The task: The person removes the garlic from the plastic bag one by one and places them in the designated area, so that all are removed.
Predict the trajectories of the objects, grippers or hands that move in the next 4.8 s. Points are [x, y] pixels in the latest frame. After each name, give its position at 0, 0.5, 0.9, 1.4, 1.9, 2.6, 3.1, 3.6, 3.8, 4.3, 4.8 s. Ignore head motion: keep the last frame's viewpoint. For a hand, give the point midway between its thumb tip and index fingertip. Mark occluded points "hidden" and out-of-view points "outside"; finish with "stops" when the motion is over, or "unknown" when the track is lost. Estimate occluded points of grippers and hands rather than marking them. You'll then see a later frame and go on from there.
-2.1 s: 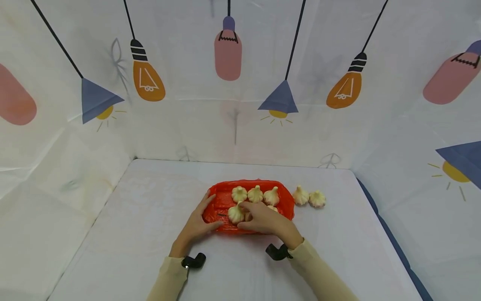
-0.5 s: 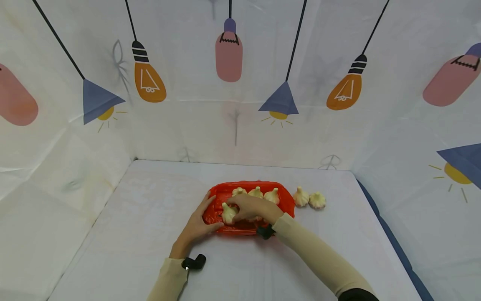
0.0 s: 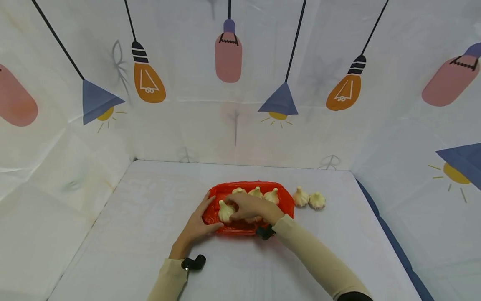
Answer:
white garlic bulb: [226, 212] [225, 201] [228, 199] [246, 200] [267, 201] [304, 197] [322, 199] [335, 202] [336, 204] [337, 208] [337, 208]
right hand: [226, 214] [226, 204] [231, 203] [249, 204] [272, 206] [311, 204] [329, 205] [341, 207] [343, 209] stops

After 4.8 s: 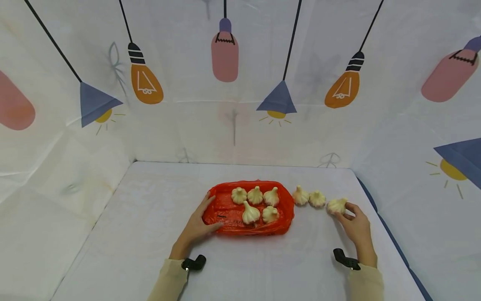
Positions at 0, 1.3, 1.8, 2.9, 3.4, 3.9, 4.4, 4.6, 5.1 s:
right hand: [345, 210] [341, 204] [340, 205] [284, 197] [263, 196] [250, 202] [247, 212] [247, 214] [247, 217]

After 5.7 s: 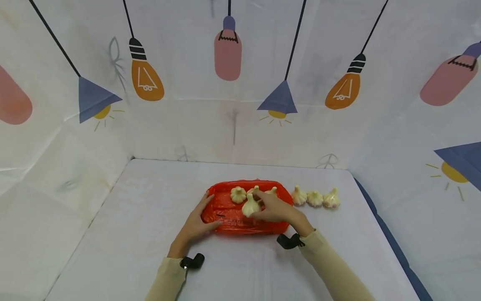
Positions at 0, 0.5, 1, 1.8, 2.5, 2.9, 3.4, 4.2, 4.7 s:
white garlic bulb: [251, 207] [263, 199] [282, 187] [316, 180] [345, 186] [352, 190] [352, 195] [354, 200] [351, 204]
right hand: [249, 209] [264, 200] [285, 190] [321, 182] [351, 187] [359, 192] [358, 196] [361, 202] [359, 206]

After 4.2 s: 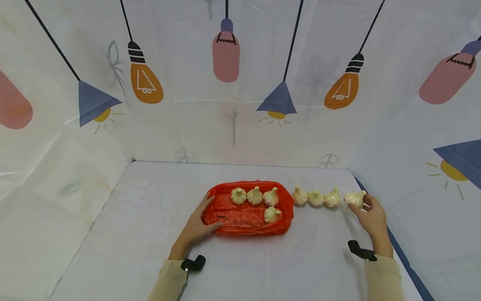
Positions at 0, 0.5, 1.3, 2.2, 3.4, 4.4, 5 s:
right hand: [362, 201] [360, 205] [357, 201] [358, 203] [323, 201] [267, 193] [249, 195]

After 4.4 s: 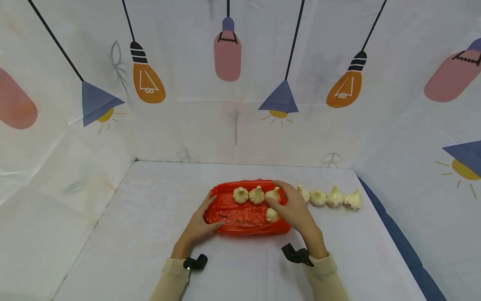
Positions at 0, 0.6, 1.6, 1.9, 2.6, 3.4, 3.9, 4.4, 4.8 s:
white garlic bulb: [240, 195] [240, 195] [237, 196] [236, 196] [233, 197] stops
right hand: [269, 193] [250, 194] [237, 190] [235, 192] [232, 199] stops

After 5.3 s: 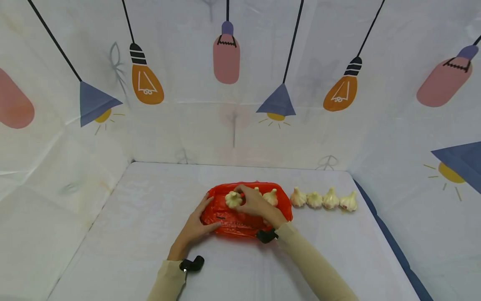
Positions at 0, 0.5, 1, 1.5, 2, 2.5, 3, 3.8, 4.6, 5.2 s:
white garlic bulb: [233, 200] [243, 198] [259, 197] [288, 199] [303, 205] [307, 208] [302, 214] stops
right hand: [233, 203] [243, 202] [261, 201] [290, 202] [306, 207] [309, 211] [305, 218] stops

